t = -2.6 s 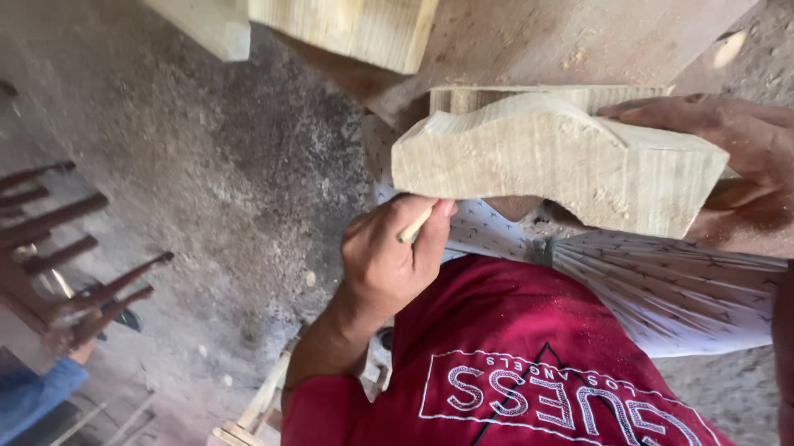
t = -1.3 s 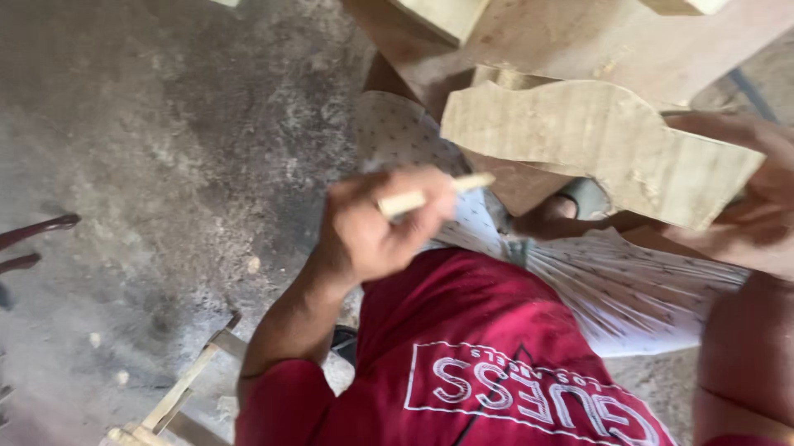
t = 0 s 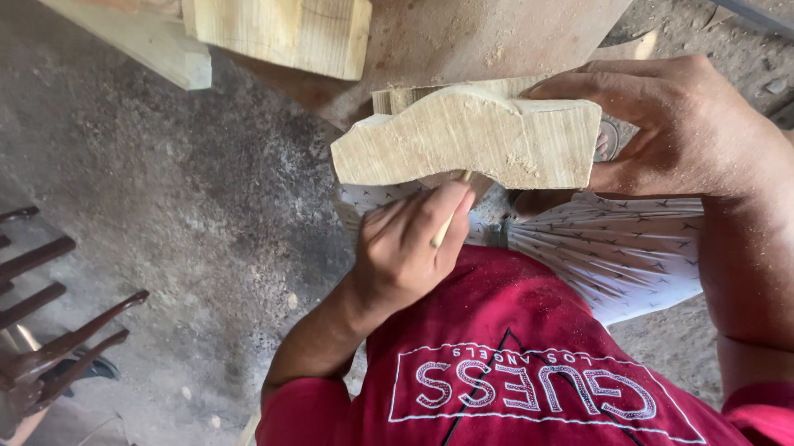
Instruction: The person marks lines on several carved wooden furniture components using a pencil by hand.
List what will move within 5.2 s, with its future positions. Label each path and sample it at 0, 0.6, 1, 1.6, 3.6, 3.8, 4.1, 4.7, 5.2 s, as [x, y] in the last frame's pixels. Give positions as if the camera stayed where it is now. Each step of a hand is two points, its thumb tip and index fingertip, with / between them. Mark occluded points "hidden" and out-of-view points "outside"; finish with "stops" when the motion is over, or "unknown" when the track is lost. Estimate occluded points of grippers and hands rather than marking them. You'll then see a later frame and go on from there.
light wooden pencil: [450, 211] [455, 237] [350, 135] [457, 163] hidden [404, 148] [412, 227] [477, 189] [433, 199]
curved wooden block: [469, 140] [474, 135] [492, 144] [468, 176] [474, 142] [473, 99] [422, 119] [409, 165] [397, 163]
left hand: [464, 205]/[455, 186] [467, 235]/[455, 218] [394, 195]/[345, 136] [512, 80]/[518, 73] [386, 117]/[411, 110] [361, 76]/[383, 49] [349, 199]/[344, 147] [361, 158]/[383, 145] [326, 171]/[345, 166]
right hand: [574, 184]/[539, 90] [567, 181]/[544, 90] [571, 184]/[547, 99] [562, 214]/[531, 120] unknown

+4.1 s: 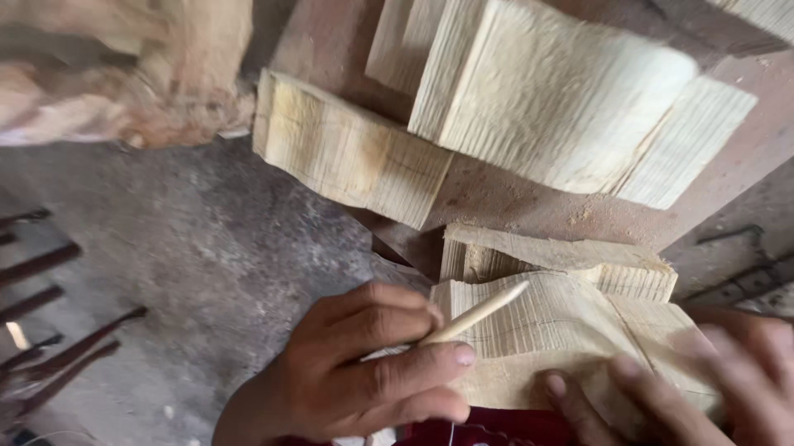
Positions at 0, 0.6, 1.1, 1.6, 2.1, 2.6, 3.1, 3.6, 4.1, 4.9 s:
light wooden pencil: [469, 317] [549, 296] [497, 294] [419, 247] [207, 329] outside [261, 334] outside hidden hidden
curved wooden block: [564, 341] [525, 356] [509, 345] [494, 352] hidden hidden hidden hidden hidden hidden
curved wooden block: [558, 260] [558, 260] [558, 260] [558, 260] [558, 260] [558, 260] [558, 260] [498, 337] hidden hidden
left hand: [466, 415]/[468, 359] [459, 315]/[481, 297] [411, 309]/[428, 296] [343, 288]/[360, 274] [211, 378]/[152, 353] outside [246, 423]/[221, 384] [453, 369]/[450, 312] unknown
right hand: [591, 423]/[592, 374] [595, 434]/[601, 374] [602, 445]/[610, 373] [592, 438]/[603, 358] [561, 407]/[568, 329] [572, 395]/[569, 314] [635, 391]/[609, 274] outside/[598, 394] unknown

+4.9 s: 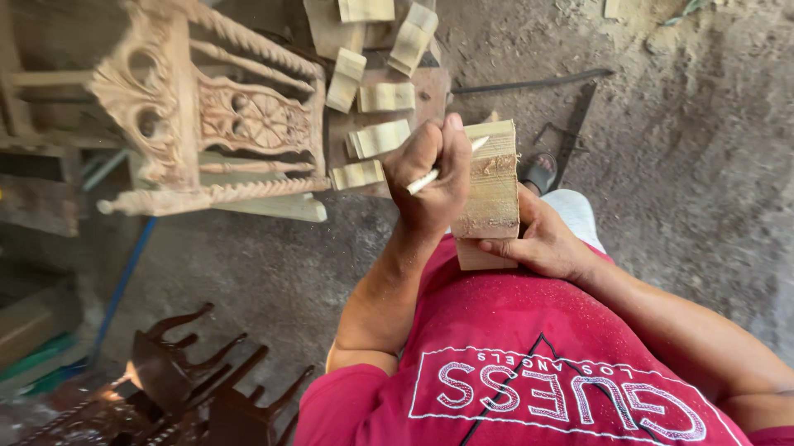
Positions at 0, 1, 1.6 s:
light wooden pencil: [444, 167] [499, 150] [452, 63]
curved wooden block: [486, 195] [577, 138] [647, 86]
left hand: [457, 117]/[438, 161] [559, 83]/[536, 130] [513, 29]/[514, 34]
right hand: [482, 245]/[477, 189] [547, 208]/[529, 151] [600, 147]/[584, 94]

